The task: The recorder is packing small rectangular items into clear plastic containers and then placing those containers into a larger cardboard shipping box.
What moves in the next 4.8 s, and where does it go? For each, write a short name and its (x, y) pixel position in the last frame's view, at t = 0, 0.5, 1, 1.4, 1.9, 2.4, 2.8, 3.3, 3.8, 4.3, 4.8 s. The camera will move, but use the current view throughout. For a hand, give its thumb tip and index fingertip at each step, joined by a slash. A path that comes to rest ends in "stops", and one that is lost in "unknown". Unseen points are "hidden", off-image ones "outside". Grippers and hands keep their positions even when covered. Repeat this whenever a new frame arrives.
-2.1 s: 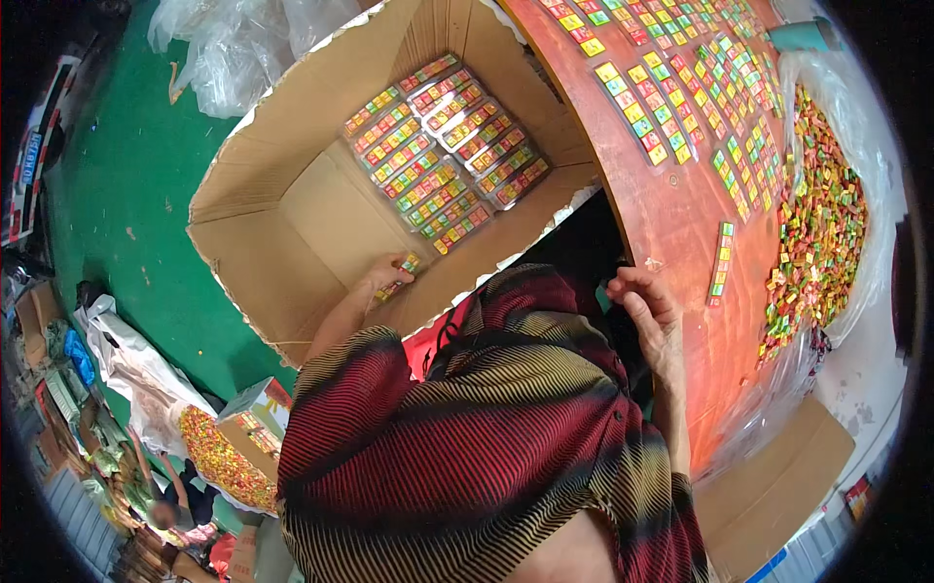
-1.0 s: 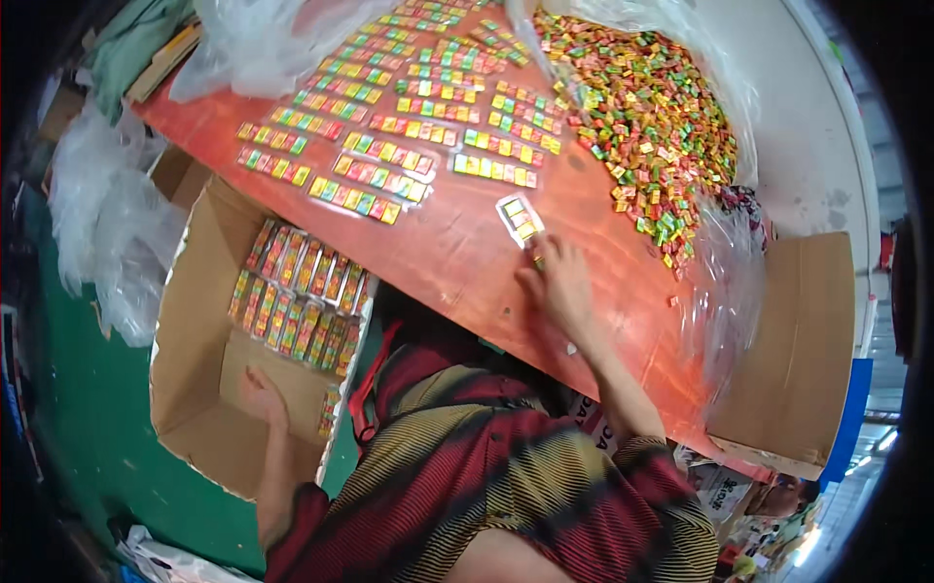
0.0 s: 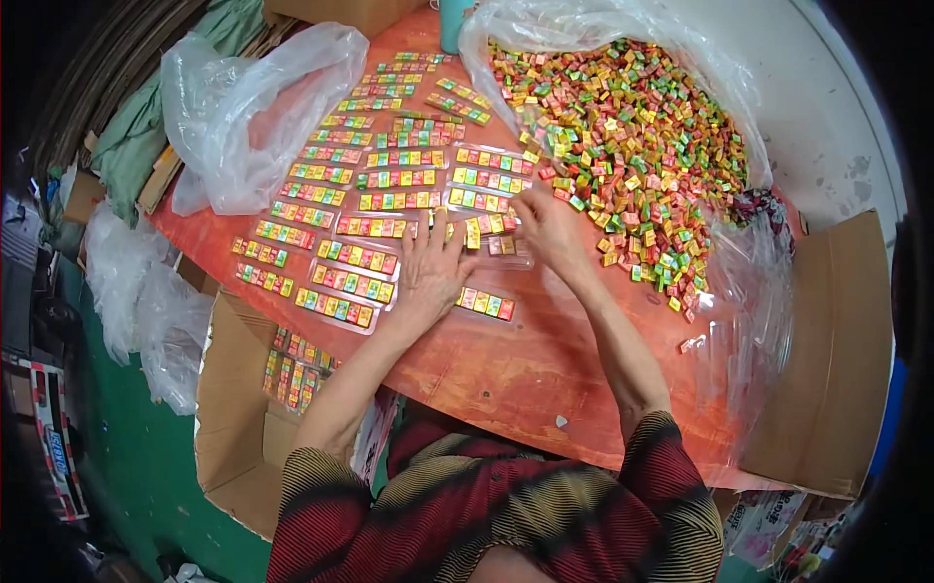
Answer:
clear plastic tray: (489, 248) (489, 270) (504, 315) (505, 339) (502, 328) (505, 322) (496, 312) (486, 315) stops
small pink block: hidden hidden (536, 298) (536, 293) (524, 303) (522, 308) (521, 311) stops
small yellow block: hidden (477, 252) (477, 252) (477, 252) (477, 252) (477, 252) (477, 252) (478, 260) (480, 268) (480, 277) (480, 280)
small pink block: hidden (494, 247) (494, 247) (494, 247) (494, 247) (494, 247) (494, 247) (497, 255) (499, 263) (502, 261) (500, 278)
left hand: (474, 263)/(464, 224) (486, 306)/(473, 258) (494, 347)/(486, 305) (493, 353)/(489, 330) (490, 339)/(488, 324) (484, 320)/(481, 317) (499, 338)/(489, 333) (483, 268)/(481, 248) (478, 285)/(478, 264) (481, 290)/(482, 266) (483, 295)/(481, 270)
right hand: (510, 213)/(514, 214) (513, 284)/(512, 263) (538, 317)/(536, 295) (548, 295)/(552, 284) (528, 313)/(536, 295) (567, 279)/(566, 272) (533, 312)/(539, 304) (503, 260)/(499, 247) (515, 271)/(515, 254) (515, 282)/(510, 254) (512, 286)/(515, 272)

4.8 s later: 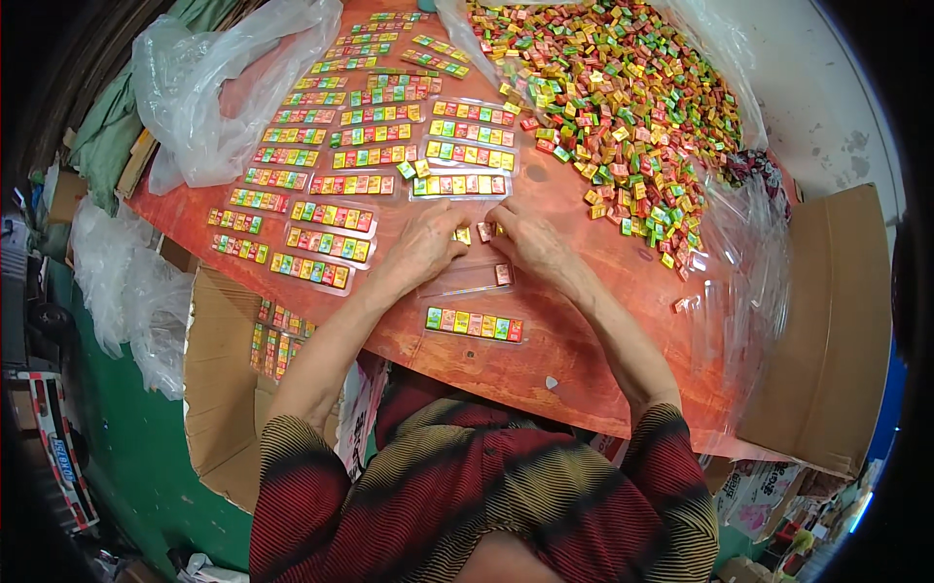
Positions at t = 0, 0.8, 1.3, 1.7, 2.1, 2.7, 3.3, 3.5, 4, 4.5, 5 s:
clear tray of colorful blocks: (460, 185) (460, 185) (460, 185) (460, 185) (460, 185) (460, 185) (460, 185) (460, 185) (469, 190) (486, 229) (496, 248)
clear tray of colorful blocks: (470, 156) (470, 156) (470, 156) (470, 156) (470, 156) (470, 156) (470, 156) (470, 156) (468, 162) (480, 196) (501, 220)
clear tray of colorful blocks: (471, 133) (471, 133) (471, 133) (471, 133) (471, 133) (471, 133) (471, 133) (471, 133) (466, 138) (482, 170) (504, 192)
clear tray of colorful blocks: (473, 112) (473, 112) (473, 112) (473, 112) (473, 112) (473, 112) (473, 112) (473, 112) (468, 119) (485, 149) (511, 168)
small yellow block: (463, 235) (461, 276) (461, 279) hidden hidden hidden hidden hidden hidden hidden hidden
small pink block: (483, 232) (476, 276) (476, 276) hidden hidden hidden hidden hidden hidden hidden hidden
small green block: (406, 169) (406, 169) (405, 170) (431, 273) (426, 282) (427, 283) (425, 281) (425, 281) hidden hidden hidden
left hand: (466, 250)/(464, 224) (459, 286)/(449, 268) (411, 235)/(404, 210) (431, 291)/(429, 264) (430, 298)/(428, 274) (434, 296)/(429, 273) (421, 301)/(409, 268) (420, 293)/(409, 265) (475, 198)/(462, 158) (490, 244)/(485, 201) (490, 267)/(485, 226)
right hand: (496, 240)/(500, 226) (456, 219)/(452, 198) (412, 183)/(417, 164) (440, 280)/(438, 256) (451, 278)/(453, 263) (457, 278)/(459, 269) (527, 328)/(536, 302) (532, 295)/(540, 269) (461, 137)/(465, 113) (480, 172)/(483, 149) (536, 204)/(535, 181)

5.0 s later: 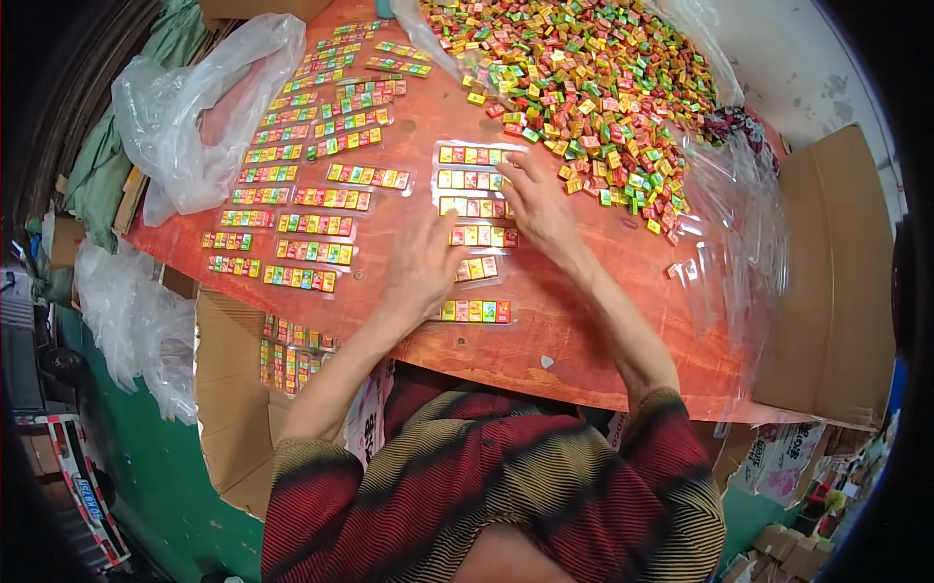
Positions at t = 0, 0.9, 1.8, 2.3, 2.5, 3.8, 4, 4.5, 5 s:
clear tray of colorful blocks: (467, 310) (467, 310) (462, 318) (475, 262) (475, 264) (477, 251) (483, 212) (481, 210) (482, 182)
clear plastic tray: (461, 270) (465, 274) (467, 272) (471, 295) (471, 299) hidden hidden hidden hidden
clear tray of colorful blocks: (474, 236) (469, 234) (469, 234) (469, 234) (469, 234) (477, 263) hidden hidden hidden
left hand: (471, 256)/(461, 216) (437, 295)/(424, 262) (419, 318)/(407, 285) (431, 280)/(412, 249) (430, 293)/(412, 263) (446, 245)/(426, 228) (453, 208)/(428, 189) (450, 200)/(425, 184) (453, 177)/(429, 168)
right hand: (508, 188)/(504, 166) (503, 310)/(503, 279) (510, 328)/(520, 300) (513, 292)/(529, 256) (514, 300)/(534, 262) (515, 250)/(526, 231) (521, 216)/(533, 197) (517, 207)/(524, 193) (516, 184)/(524, 175)

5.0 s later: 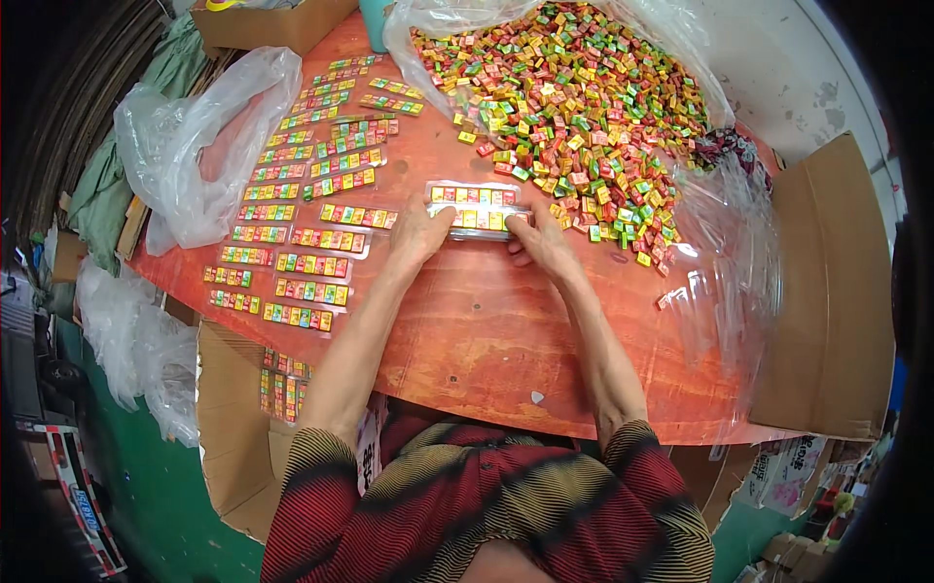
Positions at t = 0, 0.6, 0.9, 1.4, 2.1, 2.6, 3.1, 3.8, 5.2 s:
clear tray of colorful blocks: (479, 220) (472, 188) (471, 193) (451, 256) (258, 416) (362, 470) (372, 463) (373, 468) hidden
clear tray of colorful blocks: (298, 316) (298, 316) (298, 316) (298, 316) (298, 316) (298, 316) (298, 316) (298, 316) (357, 332)
clear tray of colorful blocks: (312, 291) (312, 291) (312, 291) (312, 291) (312, 291) (312, 291) (312, 291) (312, 291) (370, 305)
clear tray of colorful blocks: (312, 265) (312, 265) (312, 265) (312, 265) (312, 265) (312, 265) (312, 265) (312, 265) (362, 279)
clear tray of colorful blocks: (328, 239) (328, 239) (328, 239) (328, 239) (328, 239) (328, 239) (328, 239) (328, 239) (383, 251)
clear tray of colorful blocks: (359, 217) (359, 217) (359, 217) (359, 217) (359, 217) (359, 217) (359, 217) (359, 217) (399, 226)
clear tray of colorful blocks: (340, 184) (340, 184) (340, 184) (340, 184) (340, 184) (340, 184) (340, 184) (340, 184) (377, 199)
clear tray of colorful blocks: (346, 163) (346, 163) (346, 163) (346, 163) hidden hidden hidden hidden (378, 180)
left hand: (450, 215)/(427, 206) (448, 180)/(415, 175) (463, 172)/(412, 170) (468, 229)/(461, 228) (252, 408)/(264, 391) (367, 462)/(357, 449) (384, 465)/(366, 452) (346, 466)/(341, 468) (422, 332)/(396, 278)
right hand: (511, 222)/(519, 212) (504, 185)/(506, 169) (497, 199)/(478, 186) (472, 267)/(464, 241) (356, 410)/(336, 350) (380, 426)/(364, 381) (383, 439)/(365, 408) (377, 384)/(360, 351) (379, 220)/(381, 182)

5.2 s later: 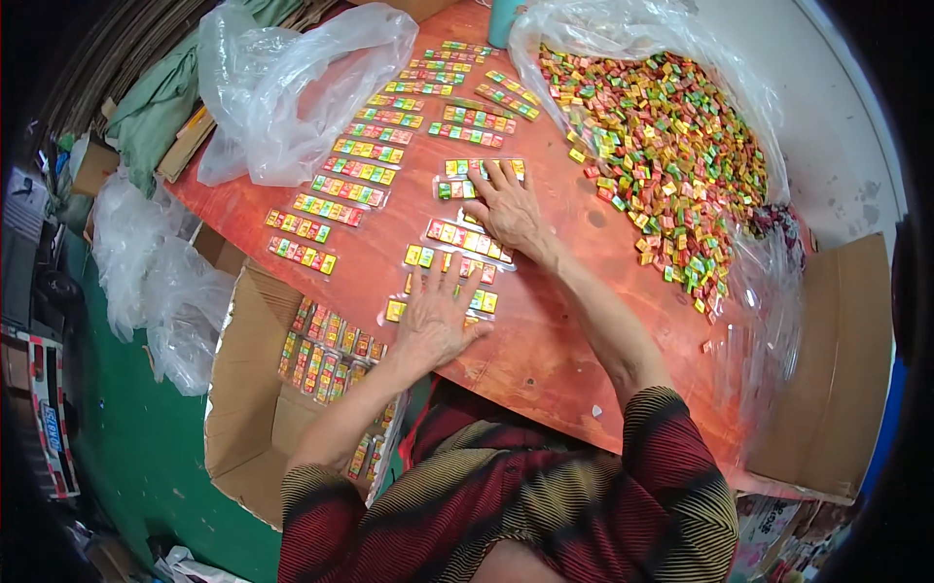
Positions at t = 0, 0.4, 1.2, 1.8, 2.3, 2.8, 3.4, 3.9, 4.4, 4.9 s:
clear tray of colorful blocks: (430, 316) (503, 360) (528, 373) (527, 374) (527, 374) (530, 381) (544, 351) (542, 323) (555, 298) (553, 294)
clear tray of colorful blocks: (451, 291) (522, 337) (543, 347) (542, 347) (542, 347) (542, 347) (541, 360) hidden hidden hidden
clear tray of colorful blocks: (450, 264) (522, 307) (548, 321) (551, 321) (542, 317) (542, 317) (542, 317) (540, 332) hidden hidden
clear tray of colorful blocks: (470, 240) (536, 282) (557, 293) (557, 293) (557, 293) (557, 293) (557, 293) (557, 293) (556, 311) hidden
clear tray of colorful blocks: (489, 220) (552, 261) (575, 271) (550, 259) (559, 260) stops
clear tray of colorful blocks: (476, 188) (542, 228) (557, 237) stops
clear tray of colorful blocks: (485, 169) (548, 205) (566, 213) stops
left hand: (494, 329)/(480, 270) (559, 374)/(547, 315) (557, 354)/(531, 296) (545, 317)/(518, 265) (522, 321)/(503, 277) (490, 382)/(486, 354) (506, 347)/(499, 320) (506, 313)/(495, 287) (524, 292)/(510, 268) (529, 286)/(510, 261)
right hand: (468, 209)/(478, 172) (534, 249)/(538, 209) (592, 285)/(602, 251) (585, 258)/(587, 228) (601, 294)/(614, 263) (569, 397)/(579, 383) (580, 365)/(597, 344) (577, 339)/(595, 318) (588, 309)/(604, 287) (583, 299)/(595, 275)

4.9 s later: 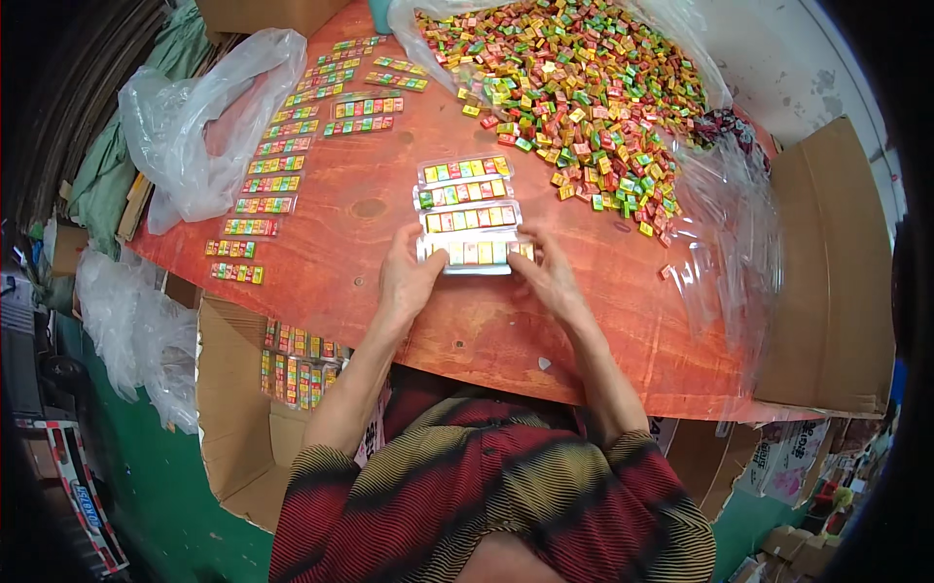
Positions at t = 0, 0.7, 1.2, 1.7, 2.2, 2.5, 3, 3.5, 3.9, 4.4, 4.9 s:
clear tray of colorful blocks: (479, 254) (473, 221) (469, 193) (446, 224) (432, 240) (409, 268) (306, 333) (267, 410) (349, 460) (361, 444) (306, 454)
left hand: (448, 251)/(429, 232) (449, 221)/(426, 207) (441, 197)/(407, 176) (433, 197)/(383, 188) (433, 201)/(425, 209) (416, 222)/(419, 221) (304, 281)/(322, 275) (269, 387)/(274, 374) (359, 444)/(346, 434) (367, 440)/(359, 439) (257, 384)/(252, 374)
right hand: (512, 252)/(522, 225) (506, 213)/(508, 198) (502, 188)/(512, 172) (468, 246)/(473, 234) (429, 258)/(427, 232) (407, 284)/(427, 218) (305, 333)/(331, 261) (283, 401)/(278, 340) (328, 414)/(313, 374) (341, 426)/(322, 399) (319, 250)/(312, 219)

